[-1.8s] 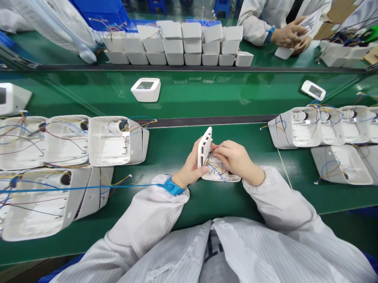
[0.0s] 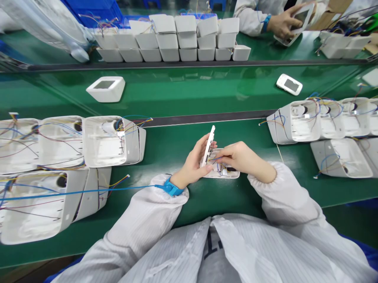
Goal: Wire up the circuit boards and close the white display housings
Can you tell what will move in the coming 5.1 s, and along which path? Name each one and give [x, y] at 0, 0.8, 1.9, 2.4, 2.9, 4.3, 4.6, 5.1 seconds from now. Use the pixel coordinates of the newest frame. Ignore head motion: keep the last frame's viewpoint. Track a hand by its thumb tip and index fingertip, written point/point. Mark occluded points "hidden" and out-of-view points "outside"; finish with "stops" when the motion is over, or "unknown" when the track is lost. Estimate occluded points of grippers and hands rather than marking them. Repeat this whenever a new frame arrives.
white display panel with circuit board: [209, 146] [226, 162] [197, 169] [193, 174] [176, 182] [218, 154] [216, 153] [239, 121]
white housing base with wires: [221, 167] [221, 167] [215, 149] [216, 151] [213, 153] [211, 147] [211, 146] [230, 128]
left hand: [213, 168]/[212, 136] [218, 180]/[229, 153] [211, 152]/[213, 147] [214, 156]/[216, 153] [215, 156]/[216, 152] [210, 152]/[198, 137] [210, 150]/[196, 139] [214, 153]/[210, 137]
right hand: [216, 160]/[212, 162] [229, 148]/[224, 146] [220, 143]/[217, 136] [220, 141]/[220, 142] [221, 140]/[220, 142] [213, 156]/[208, 140] [211, 153]/[207, 140] [232, 123]/[228, 125]

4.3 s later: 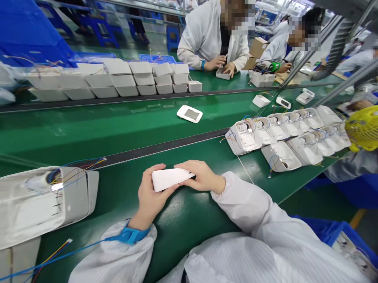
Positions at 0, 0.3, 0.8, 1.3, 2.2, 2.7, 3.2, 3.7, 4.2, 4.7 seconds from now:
white display panel with circuit board: [172, 186] [173, 184] [187, 151] [130, 127] [95, 127] stops
white housing base with wires: [170, 178] [170, 177] [187, 155] [133, 133] [96, 134] stops
white display panel with circuit board: [190, 114] [190, 114] [190, 114] [190, 114] [156, 131] [179, 182] [168, 182] [143, 186] stops
white housing base with wires: [281, 156] [281, 156] [281, 156] [281, 156] [281, 156] [281, 156] [282, 157] [200, 187] [176, 194] [176, 194]
left hand: [177, 180]/[162, 167] [176, 178]/[161, 169] [182, 179]/[176, 164] [183, 182]/[182, 176] [166, 170]/[156, 156] [165, 174]/[175, 162] [151, 171]/[169, 160] [144, 174]/[166, 160] [166, 184]/[172, 167] [170, 186]/[174, 171]
right hand: [178, 184]/[172, 169] [176, 181]/[171, 169] [195, 146]/[193, 147] [158, 135]/[153, 132] [181, 130]/[174, 132] [252, 165]/[252, 159] [283, 168]/[287, 171] [219, 190]/[219, 189] [212, 231]/[201, 215] [169, 184]/[172, 183]

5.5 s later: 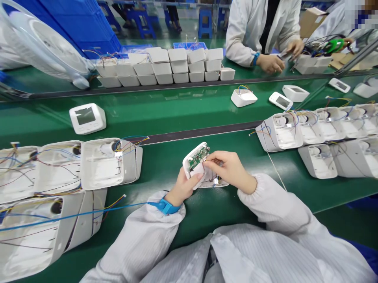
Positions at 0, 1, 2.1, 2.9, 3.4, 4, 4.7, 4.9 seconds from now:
white display panel with circuit board: [197, 163] [198, 163] [201, 167] [197, 154] [191, 157] [190, 157] [195, 157] [197, 157]
left hand: [202, 173]/[201, 158] [203, 172]/[204, 160] [205, 175]/[210, 165] [203, 171]/[198, 144] [194, 178]/[196, 150] [190, 178]/[196, 153] [196, 175]/[201, 152] [198, 175]/[203, 153]
right hand: [204, 162]/[205, 166] [205, 160]/[208, 163] [205, 163]/[204, 147] [208, 153]/[207, 152] [200, 163]/[202, 163] [199, 162]/[200, 163] [202, 161]/[204, 164] [201, 160]/[205, 163]

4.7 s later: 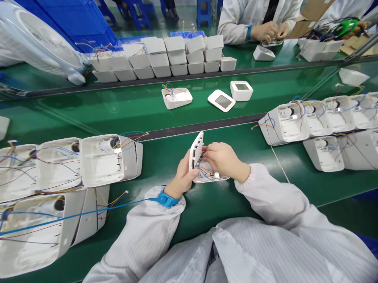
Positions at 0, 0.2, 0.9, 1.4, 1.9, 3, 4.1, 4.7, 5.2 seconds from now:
white display panel with circuit board: [196, 152] [198, 152] [196, 152] [206, 158] [215, 168] [212, 170] [200, 163] [214, 123] [209, 94]
white housing base with wires: [211, 171] [211, 171] [211, 171] [211, 171] [211, 171] [203, 159] [194, 156] [216, 128] [210, 99]
white housing base with wires: [177, 97] [177, 97] [177, 97] [177, 97] [177, 97] [177, 97] [177, 97] [177, 97] [117, 90]
left hand: [197, 170]/[202, 147] [199, 171]/[204, 147] [200, 171]/[199, 143] [212, 177]/[206, 145] [216, 191]/[218, 155] [206, 161]/[209, 159] [206, 164]/[189, 141] [182, 149]/[182, 138] unknown
right hand: [203, 156]/[205, 159] [202, 155]/[206, 158] [208, 165]/[205, 167] [211, 159]/[210, 161] [211, 145]/[207, 141] [210, 147]/[211, 149] [204, 162]/[201, 147] [224, 115]/[223, 122] [224, 114]/[222, 114]

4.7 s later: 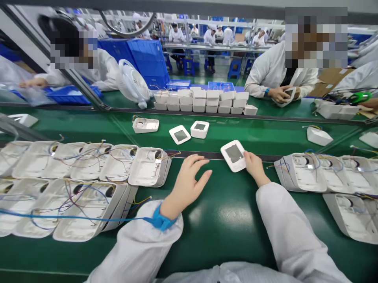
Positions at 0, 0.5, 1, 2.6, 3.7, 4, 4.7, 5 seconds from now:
white display panel with circuit board: [234, 155] [190, 139] stops
white housing base with wires: [235, 160] [190, 141] stops
white housing base with wires: [146, 125] [146, 117] [146, 112] [237, 209] stops
white display panel with circuit board: [180, 134] [180, 134] [180, 134] [158, 89] [224, 189] stops
right hand: [244, 151]/[241, 156] [243, 149]/[241, 149] [243, 150]/[241, 150] [242, 151]/[239, 150] [227, 192]/[224, 186] [236, 192]/[232, 189] [232, 187]/[233, 188] [228, 191]/[231, 194]

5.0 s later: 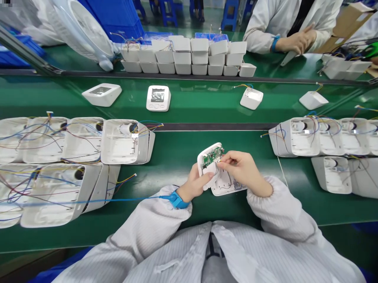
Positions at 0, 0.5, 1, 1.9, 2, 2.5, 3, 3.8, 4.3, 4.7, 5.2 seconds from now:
white display panel with circuit board: [210, 164] [210, 164] [210, 163] [211, 164] [211, 164] [214, 169] [215, 157] [208, 155] [207, 155] [202, 154] [202, 154]
left hand: [214, 173]/[216, 160] [216, 175]/[216, 161] [215, 172]/[217, 166] [215, 174]/[217, 161] [215, 174]/[217, 162] [217, 178]/[220, 169] [199, 166]/[212, 150] [212, 177]/[213, 147] [210, 177]/[214, 150] [207, 175]/[214, 152] [206, 177]/[214, 151]
right hand: [217, 164]/[221, 166] [217, 162]/[221, 167] [218, 161]/[221, 161] [217, 162]/[220, 164] [217, 162]/[219, 164] [220, 164]/[218, 149] [221, 161]/[224, 156] [219, 166]/[218, 167] [217, 161]/[222, 162] [219, 160]/[219, 162] [216, 160]/[215, 159]

